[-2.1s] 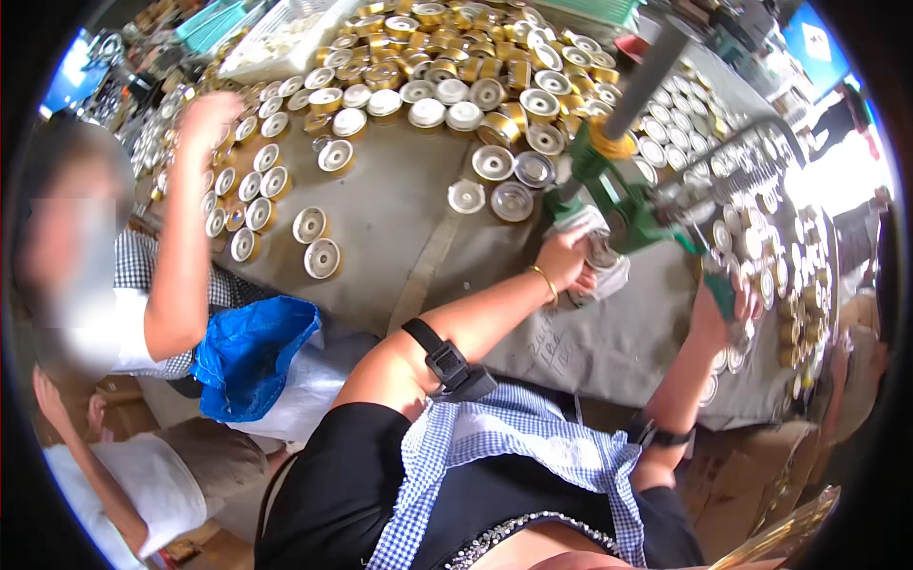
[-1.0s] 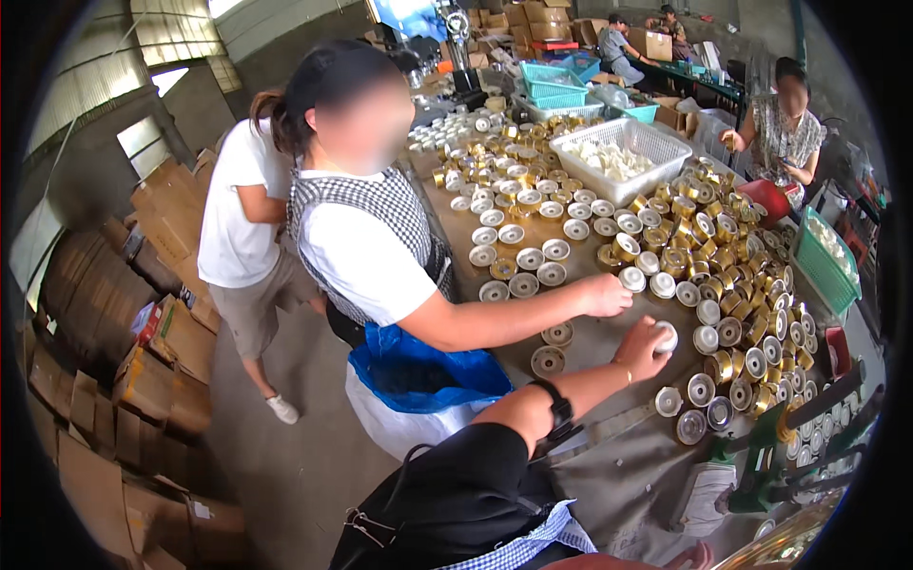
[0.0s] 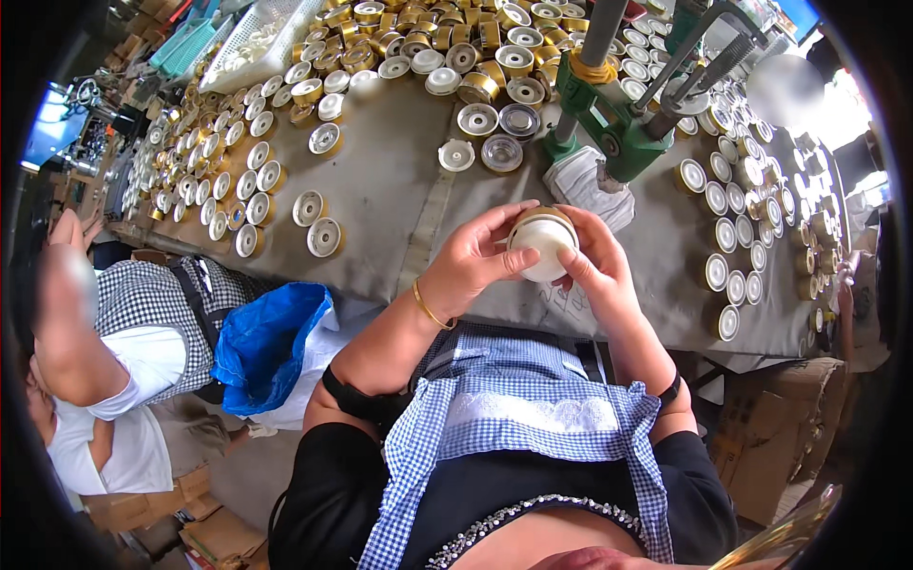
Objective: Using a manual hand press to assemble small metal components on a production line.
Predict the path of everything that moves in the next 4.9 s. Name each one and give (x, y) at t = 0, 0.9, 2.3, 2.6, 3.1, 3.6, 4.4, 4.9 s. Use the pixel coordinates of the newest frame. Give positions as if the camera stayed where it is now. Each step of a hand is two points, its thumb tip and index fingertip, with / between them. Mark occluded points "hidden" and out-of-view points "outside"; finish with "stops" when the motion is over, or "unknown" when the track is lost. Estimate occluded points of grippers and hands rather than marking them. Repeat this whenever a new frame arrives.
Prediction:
left hand: (533, 254)/(536, 207) (533, 246)/(530, 213) (529, 247)/(525, 247) stops
right hand: (560, 247)/(558, 207) (550, 243)/(555, 215) (541, 256)/(543, 252) unknown

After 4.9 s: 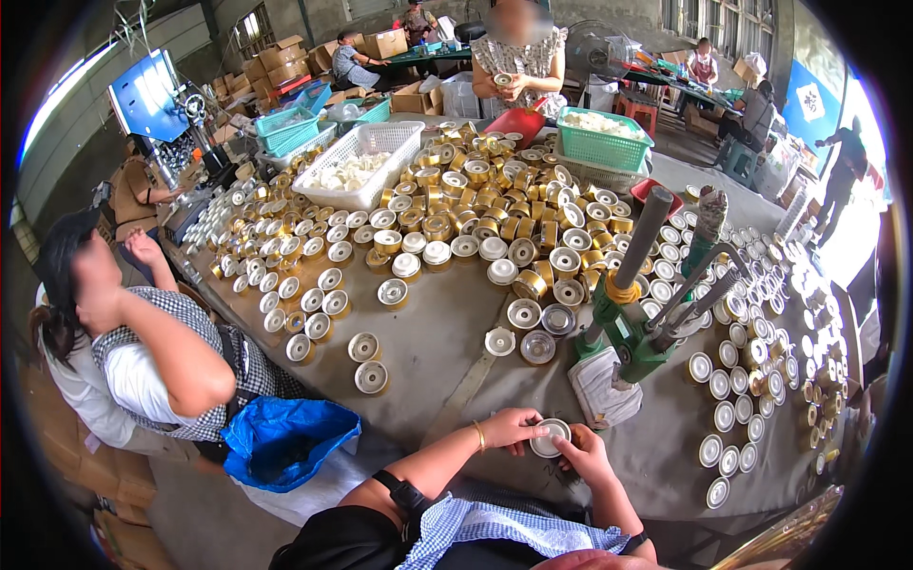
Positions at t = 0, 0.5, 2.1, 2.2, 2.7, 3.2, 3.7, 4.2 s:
gold cap with white insert: (549, 437) (550, 438) (542, 419) (542, 402) (609, 385) (616, 381) hidden hidden
left hand: (546, 429)/(544, 428) (546, 429)/(544, 428) (538, 413)/(540, 413) (533, 395)/(534, 395) (602, 377)/(602, 369) (603, 376)/(609, 366) (426, 275)/(384, 260) (426, 277)/(408, 262)

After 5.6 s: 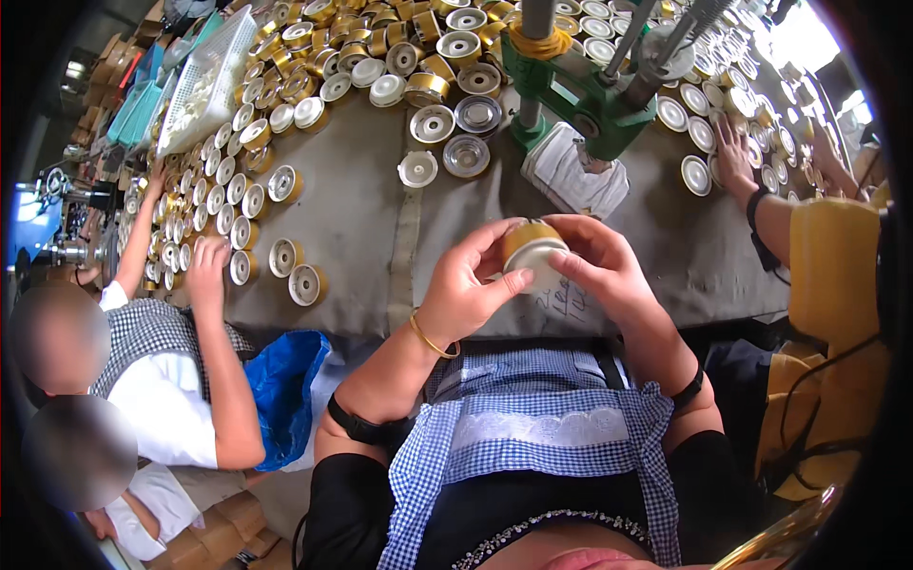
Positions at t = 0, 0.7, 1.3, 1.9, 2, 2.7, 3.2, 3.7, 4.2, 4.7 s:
green press lever with wrapped handle: hidden outside (757, 133) outside outside outside hidden hidden hidden (744, 145)
gold cap with white insert: (535, 254) (578, 165) (587, 166) (607, 187) (619, 193) (676, 149) stops
gold cap with white insert: (310, 113) (310, 113) (310, 113) (310, 113) (310, 113) (328, 127) (541, 256) (552, 258) (561, 186) (589, 163)
left hand: (527, 274)/(522, 222) (564, 167)/(550, 161) (567, 154)/(569, 146) (580, 171)/(588, 178) (526, 153)/(529, 153) (350, 129)/(326, 122) (535, 284)/(512, 211) (544, 275)/(536, 225) (547, 178)/(535, 170) (576, 140)/(586, 144)
right hand: (554, 257)/(552, 216) outside (783, 129)/(767, 124) (616, 189)/(634, 141) (613, 203)/(631, 160) (634, 233)/(641, 207) (546, 257)/(543, 212) (565, 255)/(558, 226) (681, 136)/(665, 121) (800, 119)/(763, 80)

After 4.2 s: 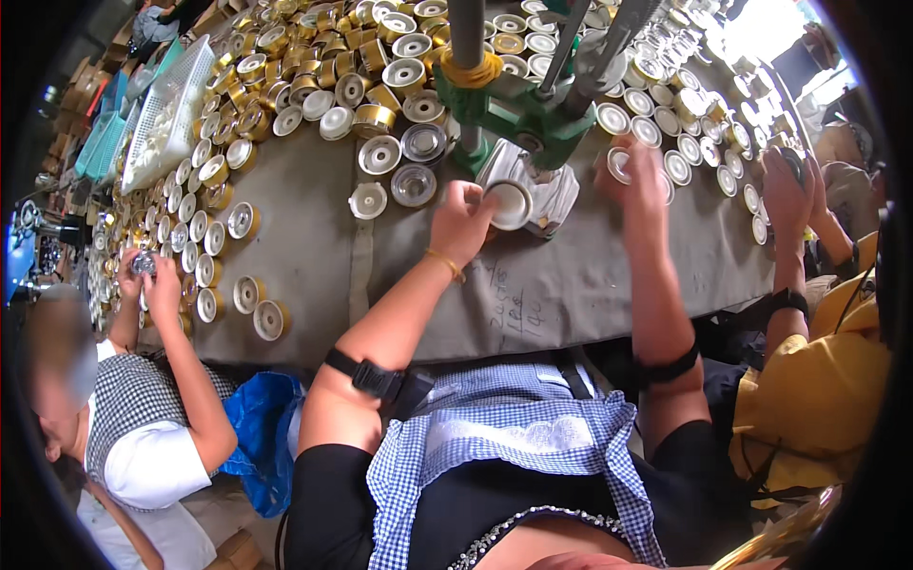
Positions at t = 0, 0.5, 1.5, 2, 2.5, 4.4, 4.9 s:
green press lever with wrapped handle: hidden (692, 146) outside hidden hidden (707, 158) (687, 157)
gold cap with white insert: (506, 205) (535, 177) (629, 190) (670, 198) stops
gold cap with white insert: (337, 123) (337, 123) (315, 162) (483, 278) (493, 277) (546, 174) (544, 170)
left hand: (491, 199)/(480, 190) (519, 157)/(530, 159) (338, 167)/(315, 146) (486, 318)/(445, 239) (484, 284)/(472, 238) (522, 156)/(526, 149) (523, 156)/(527, 145)
right hand: (622, 146)/(607, 131) (751, 113)/(710, 79) (620, 194)/(640, 176) (490, 299)/(492, 229) (500, 313)/(508, 260) (741, 142)/(731, 163) (734, 141)/(729, 154)

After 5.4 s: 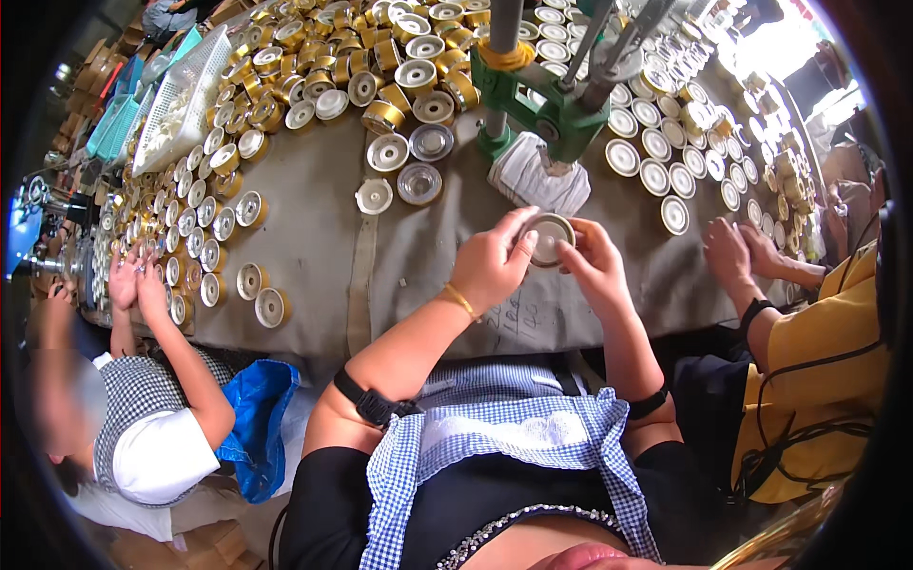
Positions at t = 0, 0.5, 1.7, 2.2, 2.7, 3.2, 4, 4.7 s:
gold cap with white insert: (546, 239) (543, 252) (682, 208) (625, 247) hidden hidden hidden hidden
gold cap with white insert: (331, 104) (331, 104) (331, 104) (331, 104) (331, 104) (331, 104) (344, 125) (475, 298)
left hand: (523, 239)/(531, 216) (534, 260)/(526, 222) (495, 267)/(499, 221) (462, 268)/(468, 246) (424, 278)/(428, 262) (363, 280)/(375, 275) (359, 137)/(331, 108) (491, 332)/(448, 268)
right hand: (557, 245)/(565, 223) (552, 259)/(548, 237) (688, 217)/(683, 205) (633, 239)/(653, 225) (638, 269)/(643, 246) (557, 151)/(572, 137) (532, 175)/(547, 162) (501, 277)/(489, 255)

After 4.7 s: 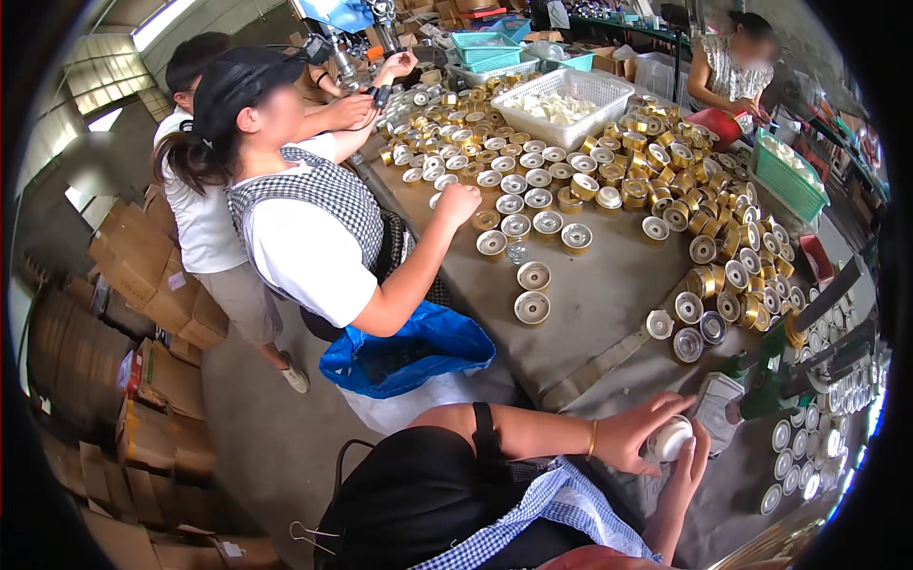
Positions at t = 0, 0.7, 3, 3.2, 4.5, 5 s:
gold cap with white insert: (671, 437) (664, 422) (633, 390) (677, 425) (677, 435) (676, 441)
left hand: (657, 465)/(691, 405) (664, 421)/(670, 401) (635, 376)/(642, 380) (683, 420)/(686, 409) (686, 425)/(683, 415) (677, 441)/(679, 434)
right hand: (690, 440)/(692, 423) (674, 427)/(684, 406) unknown

